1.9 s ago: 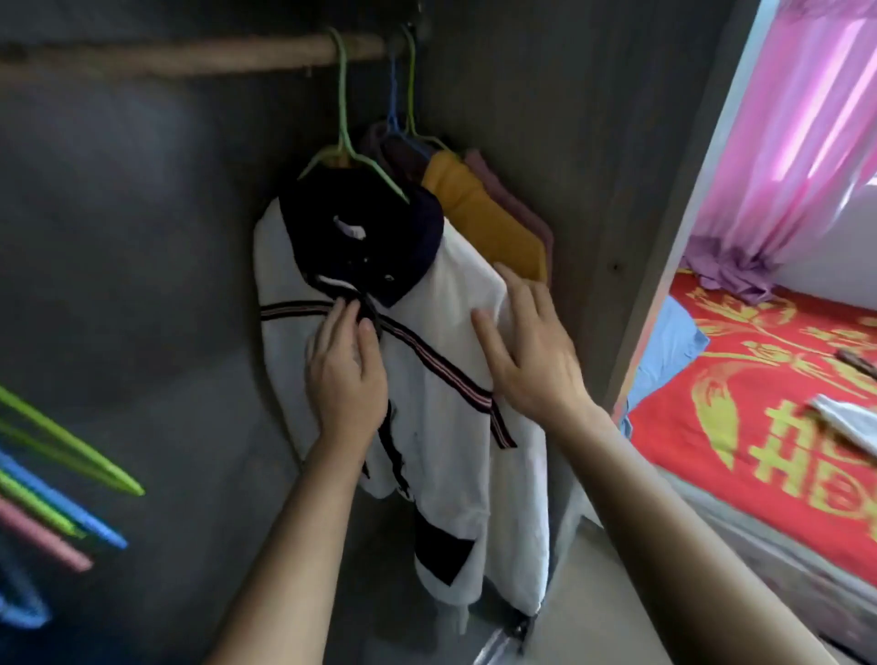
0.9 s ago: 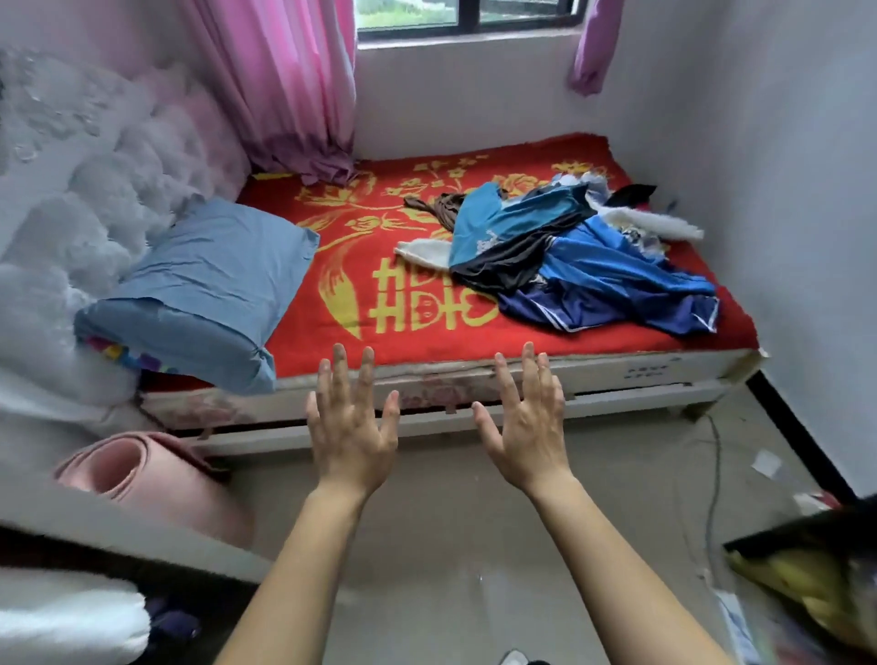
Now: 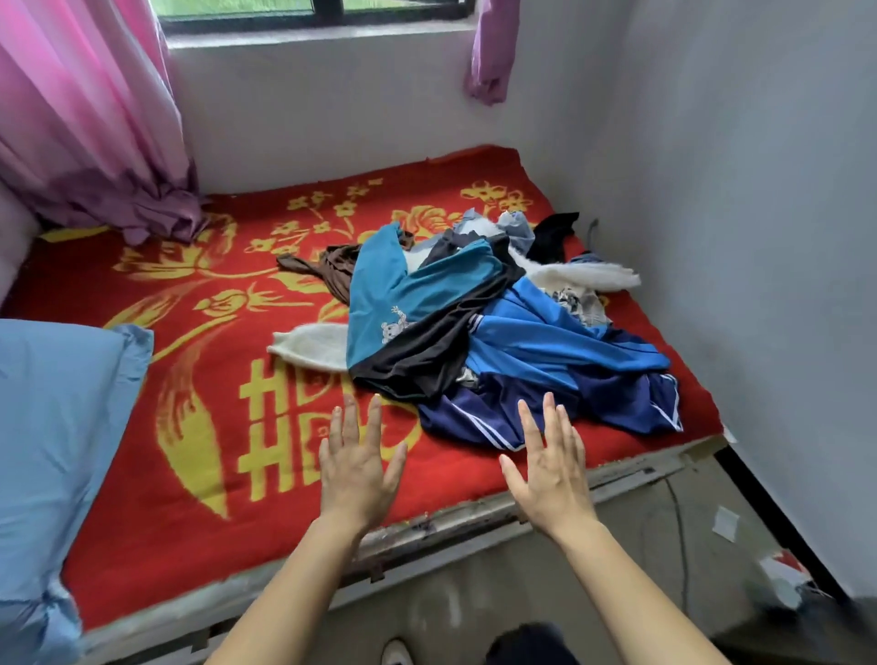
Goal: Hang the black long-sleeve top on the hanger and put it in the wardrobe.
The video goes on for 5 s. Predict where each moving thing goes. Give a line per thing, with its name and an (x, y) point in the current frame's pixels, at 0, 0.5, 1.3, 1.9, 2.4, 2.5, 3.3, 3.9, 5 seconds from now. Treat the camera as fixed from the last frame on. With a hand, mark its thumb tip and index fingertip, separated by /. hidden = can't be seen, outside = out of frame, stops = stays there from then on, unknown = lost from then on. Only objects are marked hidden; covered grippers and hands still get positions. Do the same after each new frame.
black and teal long-sleeve top: (418, 308) (418, 308) (422, 323) (417, 388) (382, 387) (357, 414) hidden hidden hidden
left hand: (402, 444)/(371, 396) (415, 396)/(384, 378) (387, 409)/(385, 401) (350, 481)/(353, 473) (344, 442)/(339, 417) (337, 463)/(330, 432) unknown
right hand: (504, 456)/(529, 400) (480, 390)/(478, 359) (422, 373)/(424, 372) (403, 484)/(393, 481) (363, 396)/(371, 397) (336, 390)/(334, 380) unknown

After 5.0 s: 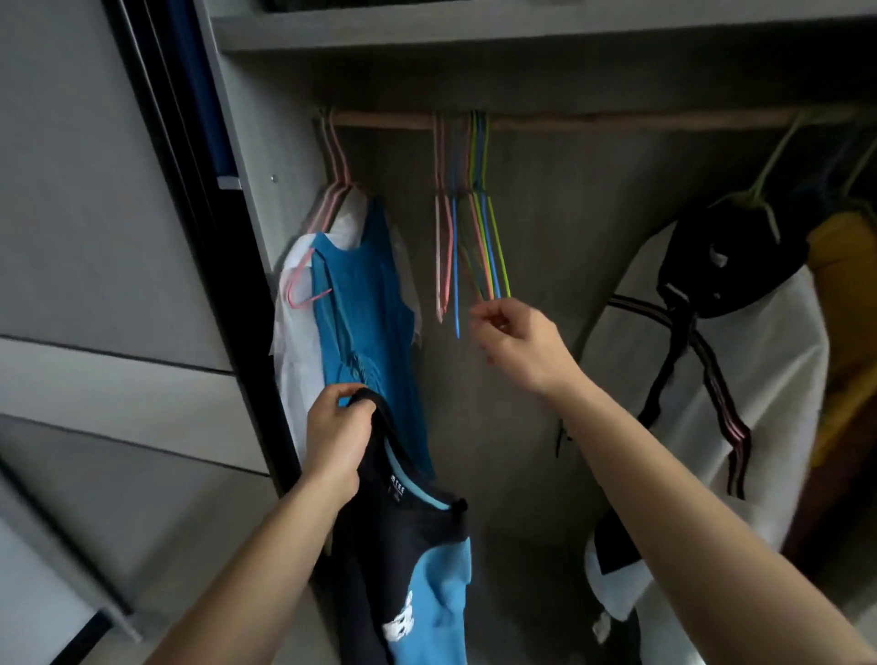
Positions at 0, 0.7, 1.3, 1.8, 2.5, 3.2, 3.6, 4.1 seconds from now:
black and teal long-sleeve top: (397, 548) (342, 442) (340, 452) (338, 460) (347, 478) (346, 487) (360, 496) (381, 542)
blue hanger: (455, 247) (441, 234) (438, 239) (450, 234) (453, 237) (463, 228) (476, 265) (486, 329)
left hand: (370, 401)/(371, 384) (354, 350)/(356, 329) (348, 354)/(352, 335) (345, 358)/(347, 337) (354, 373)/(356, 352) (352, 380)/(354, 358) (379, 393)/(379, 374) (389, 424)/(393, 405)
right hand: (477, 326)/(471, 323) (446, 251)/(458, 238) (452, 242)/(452, 254) (449, 240)/(451, 266) (474, 253)/(477, 245) (476, 241)/(473, 260) (505, 338)/(498, 360) (519, 440)/(530, 478)

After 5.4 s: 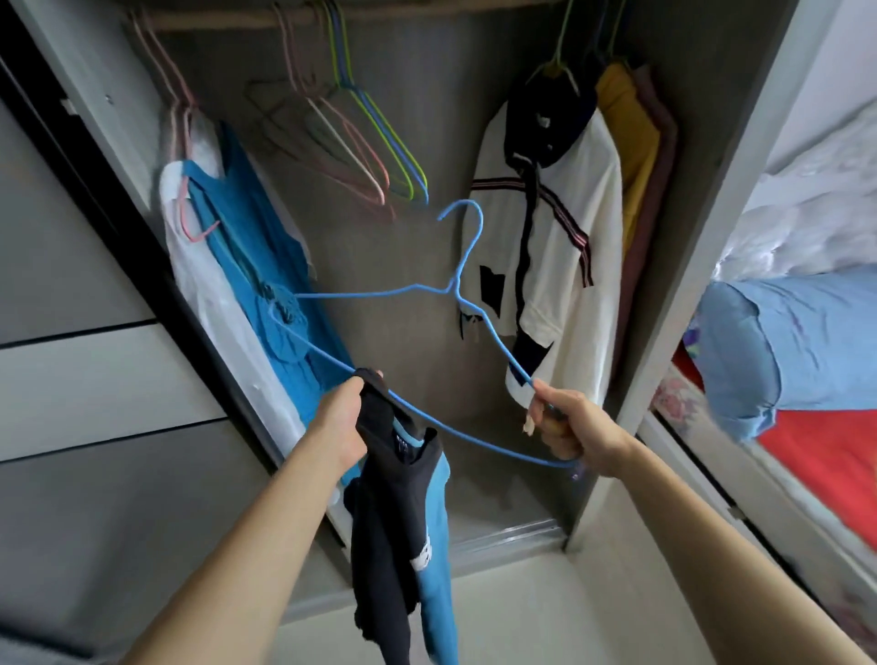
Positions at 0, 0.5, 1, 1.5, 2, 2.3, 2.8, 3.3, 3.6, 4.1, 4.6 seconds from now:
black and teal long-sleeve top: (400, 514) (406, 465) (416, 510) (442, 492) (470, 420) (493, 422) (484, 471) (473, 421) (461, 390) (457, 419) (471, 439)
blue hanger: (432, 343) (497, 372) (532, 447) (509, 463) (552, 414) (581, 406) (568, 403) (535, 309) (549, 311) (478, 300) (509, 307)
left hand: (369, 379)/(384, 377) (379, 366)/(379, 349) (404, 377)/(400, 372) (420, 380)/(436, 366) (427, 314)/(419, 270) (446, 313)/(448, 303) (507, 325)/(486, 337) (436, 241)/(421, 289) (457, 222)/(437, 270) (395, 237)/(366, 281) (428, 267)/(396, 296)
right hand: (529, 379)/(538, 421) (511, 333)/(494, 350) (515, 403)/(508, 432) (478, 404)/(463, 422) (536, 349)/(518, 368) (565, 345)/(541, 370) (564, 344)/(544, 384) (541, 448)/(544, 408) (517, 433)/(507, 384) (583, 437)/(575, 417) (608, 399)/(616, 409)

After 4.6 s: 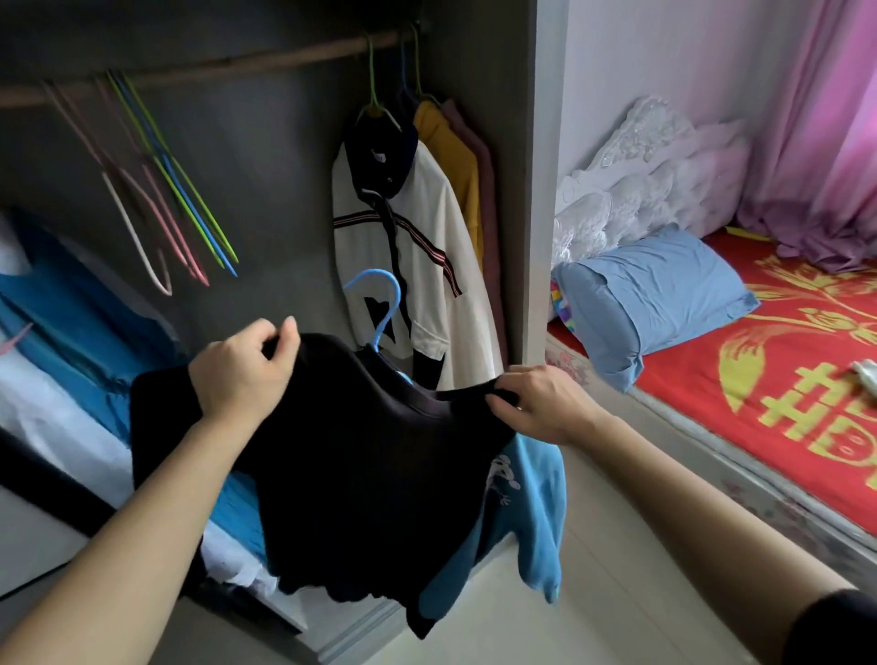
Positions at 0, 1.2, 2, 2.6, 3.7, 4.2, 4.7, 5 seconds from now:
black and teal long-sleeve top: (377, 473) (428, 421) (414, 449) (348, 428) (407, 314) (393, 238) (385, 257) (363, 251)
blue hanger: (381, 336) (391, 274) (401, 275) (309, 243) (357, 173) (351, 92) (347, 115) (341, 111)
left hand: (289, 318)/(264, 355) (269, 322)/(280, 320) (341, 329)/(341, 319) (253, 289)/(248, 277) (333, 207)/(334, 204) (333, 117)/(333, 119) (333, 140)/(333, 142) (335, 155)/(338, 151)
right hand: (490, 394)/(501, 400) (423, 270)/(427, 275) (436, 272)/(426, 268) (416, 269)/(428, 284) (412, 191)/(417, 203) (397, 117)/(395, 130) (381, 143)/(386, 149) (405, 173)/(418, 158)

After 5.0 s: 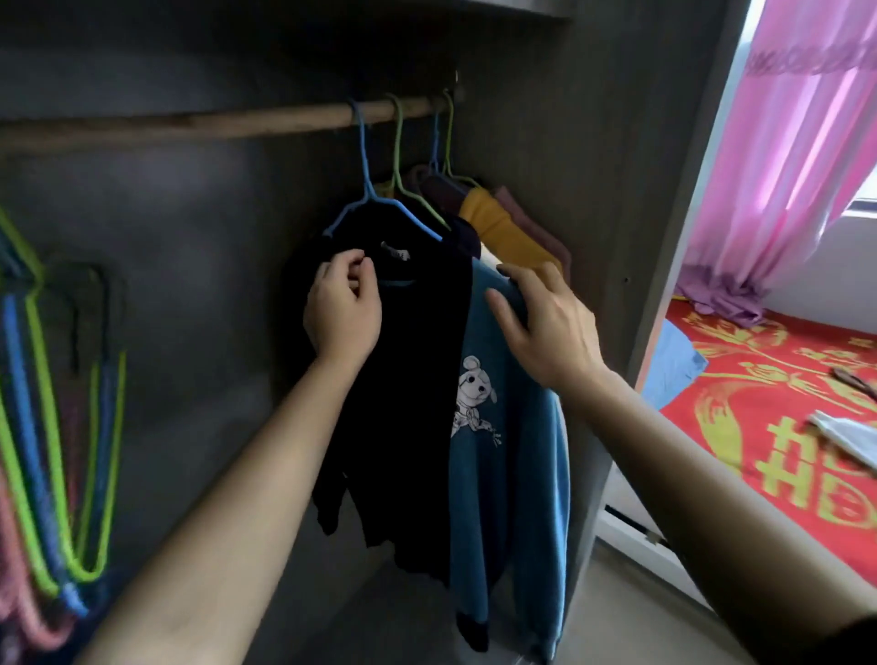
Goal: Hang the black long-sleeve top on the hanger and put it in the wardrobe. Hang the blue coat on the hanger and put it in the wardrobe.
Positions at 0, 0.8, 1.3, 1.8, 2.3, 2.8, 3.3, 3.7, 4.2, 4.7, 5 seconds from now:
black and teal long-sleeve top: (438, 418) (531, 513) stops
left hand: (363, 262)/(360, 254) outside outside outside outside outside outside outside outside outside outside
right hand: (493, 295)/(501, 270) outside outside outside outside outside outside outside outside outside outside

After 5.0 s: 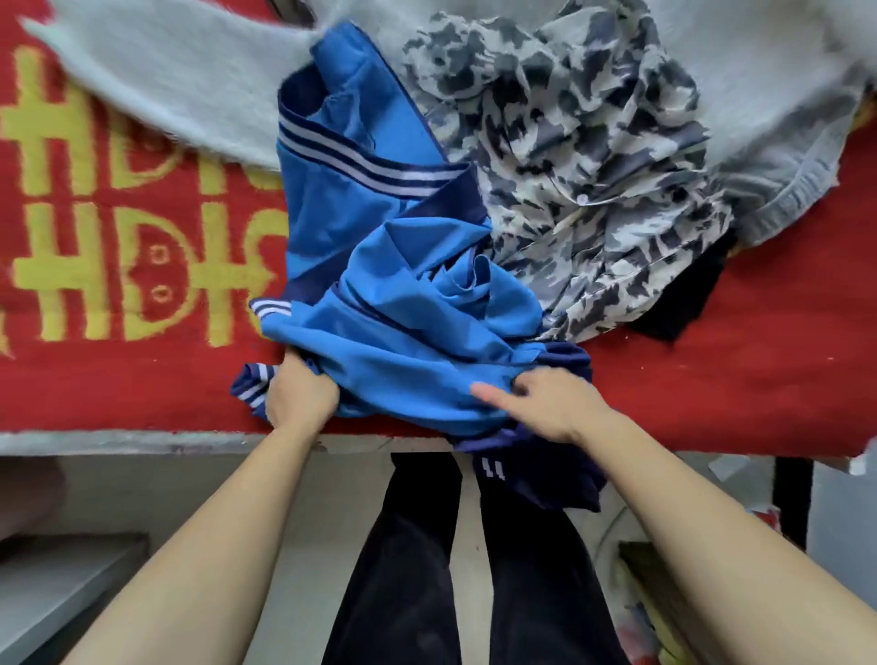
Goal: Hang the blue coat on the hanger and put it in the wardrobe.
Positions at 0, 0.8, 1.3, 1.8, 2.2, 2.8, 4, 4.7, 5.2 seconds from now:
blue coat with striped navy trim: (411, 308) (397, 268) (420, 243) (386, 268) (223, 480) hidden hidden hidden hidden
left hand: (321, 367)/(306, 350) (270, 143)/(237, 102) (319, 309)/(284, 283) (308, 379)/(272, 306) outside unknown
right hand: (477, 389)/(533, 414) (518, 316)/(498, 306) (377, 352)/(385, 308) (458, 202)/(437, 221) unknown

